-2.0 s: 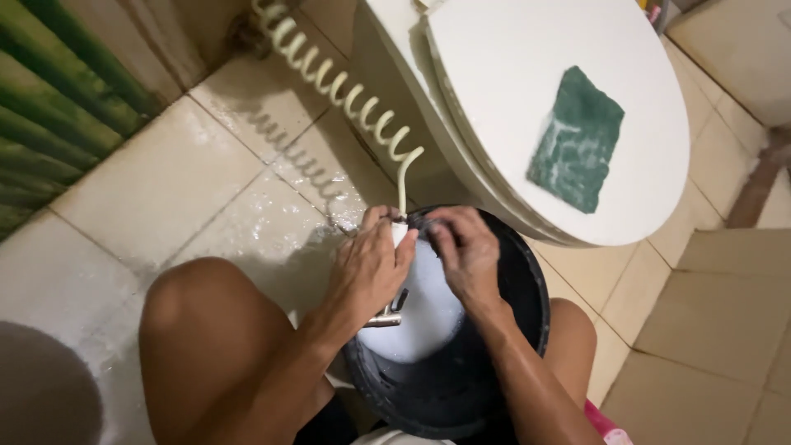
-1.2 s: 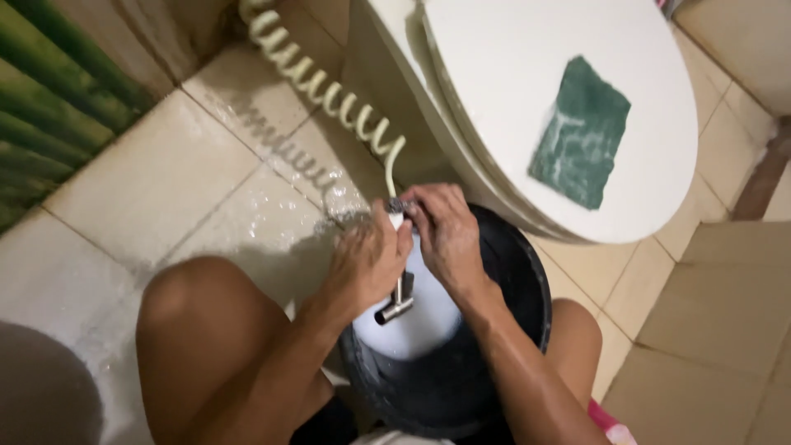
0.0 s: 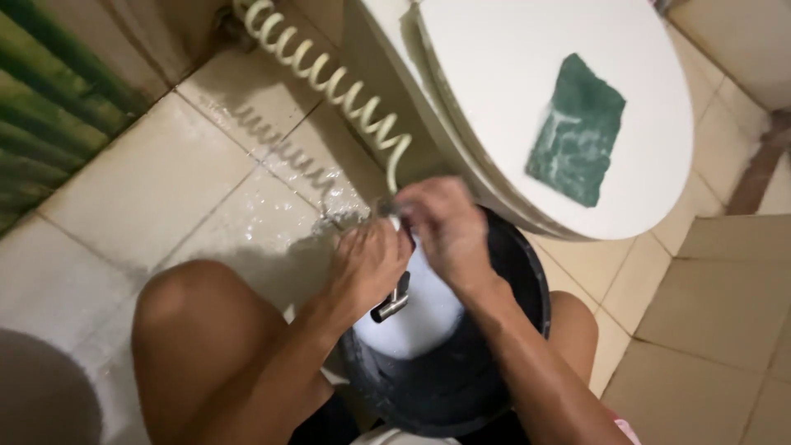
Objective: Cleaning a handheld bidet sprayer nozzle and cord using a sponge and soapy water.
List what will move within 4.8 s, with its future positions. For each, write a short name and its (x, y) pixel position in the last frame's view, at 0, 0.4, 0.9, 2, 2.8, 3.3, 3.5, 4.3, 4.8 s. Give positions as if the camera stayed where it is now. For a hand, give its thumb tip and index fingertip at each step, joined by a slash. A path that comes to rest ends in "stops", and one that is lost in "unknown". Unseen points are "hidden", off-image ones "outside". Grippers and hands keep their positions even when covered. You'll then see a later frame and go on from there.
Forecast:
small dark scouring pad: (398, 209) (423, 237) (435, 253) hidden (420, 198) (419, 199) (419, 200) (422, 202) hidden
left hand: (405, 230)/(389, 232) (409, 221)/(391, 212) (408, 218)/(391, 212) (407, 264)/(406, 230) (410, 254)/(404, 214) (409, 254)/(414, 230) (412, 257)/(401, 222) (415, 252)/(392, 211) (416, 250)/(397, 216)
right hand: (409, 210)/(404, 197) (430, 265)/(426, 249) (423, 285)/(429, 267) (420, 223)/(419, 204) (420, 213)/(424, 202) (411, 222)/(415, 200) (421, 201)/(423, 191) (422, 208)/(423, 195) (414, 203)/(416, 196)

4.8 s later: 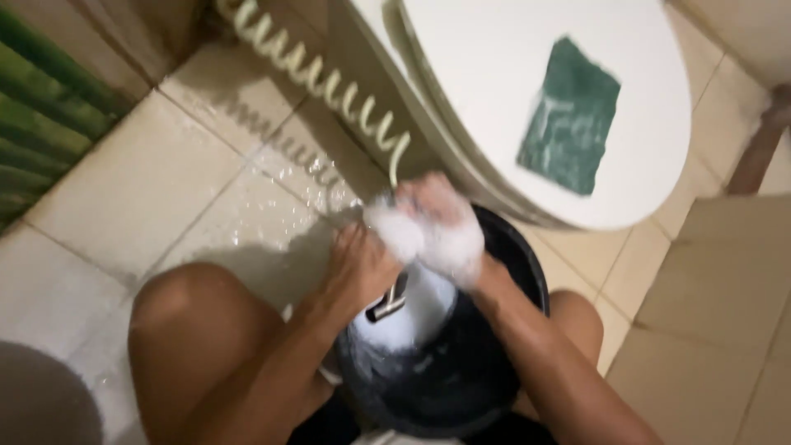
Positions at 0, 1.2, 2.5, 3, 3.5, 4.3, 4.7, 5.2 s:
chrome bidet sprayer with coiled hose: (393, 262) (394, 260) (385, 259) (390, 261) (399, 264) (427, 291) (486, 326) (474, 328)
small dark scouring pad: hidden hidden hidden (421, 199) (430, 209) (447, 227) (555, 302) (649, 321)
left hand: (412, 255)/(391, 220) (403, 257)/(400, 220) (395, 255)/(401, 230) (406, 259)/(388, 215) (409, 260)/(401, 217) (395, 281)/(375, 272) (497, 289)/(476, 282) (493, 294)/(475, 283)
right hand: (407, 209)/(408, 201) (417, 222)/(416, 218) (414, 212)/(414, 203) (425, 204)/(427, 197) (423, 214)/(425, 204) (448, 241)/(442, 212) (564, 321)/(553, 308) (673, 350)/(659, 322)

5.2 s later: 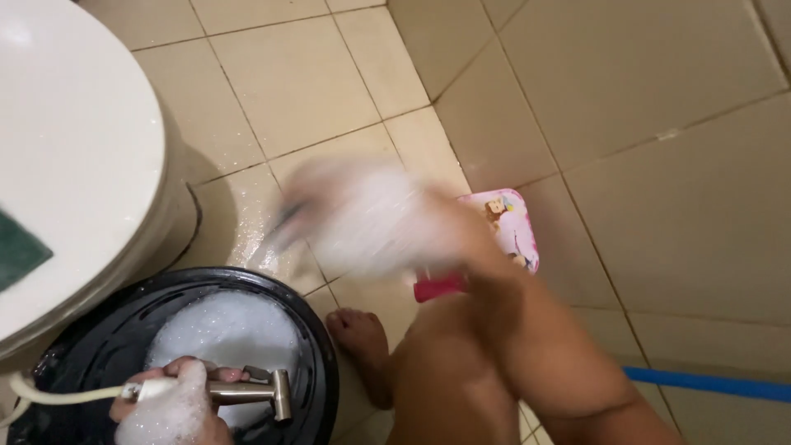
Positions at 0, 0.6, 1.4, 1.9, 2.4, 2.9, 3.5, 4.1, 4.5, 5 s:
chrome bidet sprayer with coiled hose: (220, 392) (169, 388) outside outside outside outside outside outside outside outside
small dark scouring pad: (279, 232) (451, 180) (338, 251) (325, 287) (309, 334) (288, 395) outside outside outside outside
pink plastic cartoon stool: (488, 241) (414, 216) (336, 281) (376, 355) outside outside stops
left hand: (196, 350)/(168, 366) (149, 360)/(111, 374) outside outside outside outside/(85, 443) outside outside outside outside
right hand: (317, 235)/(302, 208) (436, 158)/(440, 169) (334, 271)/(330, 250) (372, 292)/(359, 293) (410, 320)/(398, 319) (283, 389)/(290, 370) outside/(87, 439) outside outside outside

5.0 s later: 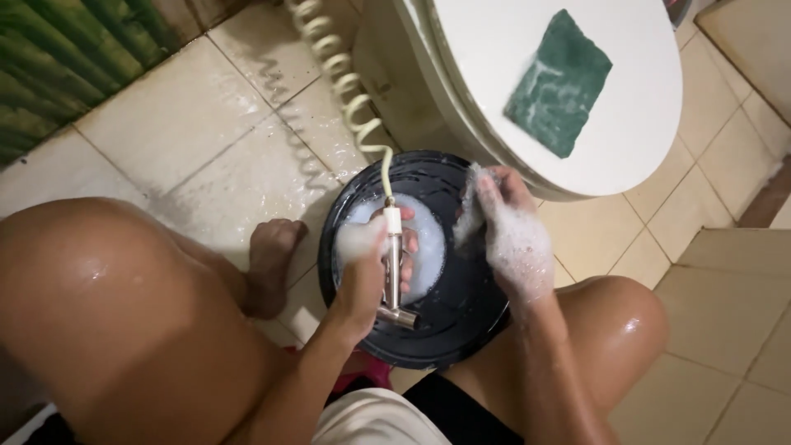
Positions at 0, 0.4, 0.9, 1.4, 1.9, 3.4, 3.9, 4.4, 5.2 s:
chrome bidet sprayer with coiled hose: (393, 266) (400, 274) (407, 275) (379, 255) (391, 258) (393, 278) (400, 277) (387, 268) (381, 261)
small dark scouring pad: (470, 210) (457, 213) (421, 215) (422, 241) (438, 211) (425, 248) (439, 253) (430, 223) (419, 221)
left hand: (384, 224)/(411, 221) (424, 257)/(422, 240) (395, 223)/(418, 262) (381, 225)/(394, 239) (386, 224)/(401, 213) (397, 234)/(411, 235) (407, 238)/(420, 252) (400, 220)/(413, 238) (412, 245)/(412, 258)
right hand: (482, 180)/(470, 184) (472, 184)/(461, 188) (413, 196)/(400, 222) (404, 219)/(403, 220) (434, 201)/(428, 208) (407, 218)/(420, 216) (420, 219)/(406, 185) (424, 196)/(398, 193) (398, 235)/(387, 233)

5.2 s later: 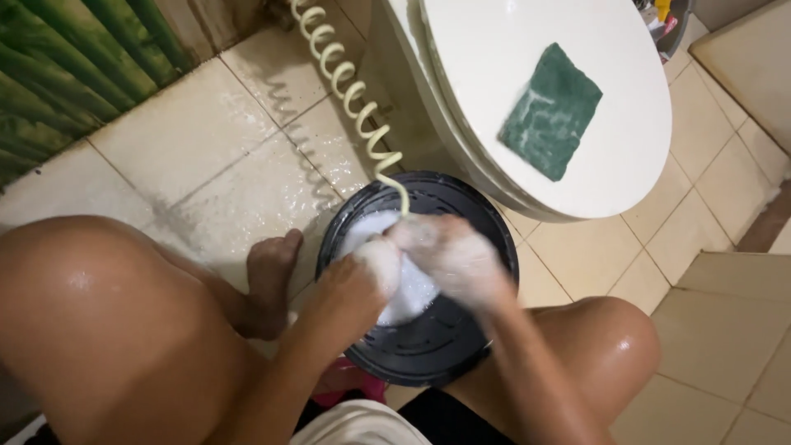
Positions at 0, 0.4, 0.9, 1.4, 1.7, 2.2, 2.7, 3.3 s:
chrome bidet sprayer with coiled hose: (377, 274) (390, 291) (379, 272) (389, 281) (384, 266) (383, 271) (394, 291) (396, 269)
small dark scouring pad: (414, 237) (433, 257) (430, 254) (427, 251) (428, 251) (429, 251) (430, 251) (442, 245)
left hand: (407, 260)/(407, 273) (399, 237)/(418, 264) (410, 246)/(411, 272) (410, 247)/(404, 269) (401, 254)/(390, 250) (398, 275)/(386, 258) (411, 232)/(422, 260) (405, 233)/(410, 249)
right hand: (394, 250)/(383, 248) (423, 226)/(403, 221) (390, 227)/(382, 236) (407, 222)/(391, 223) (393, 216)/(385, 226) (391, 221)/(381, 228) (417, 219)/(402, 221) (441, 197)/(419, 196)

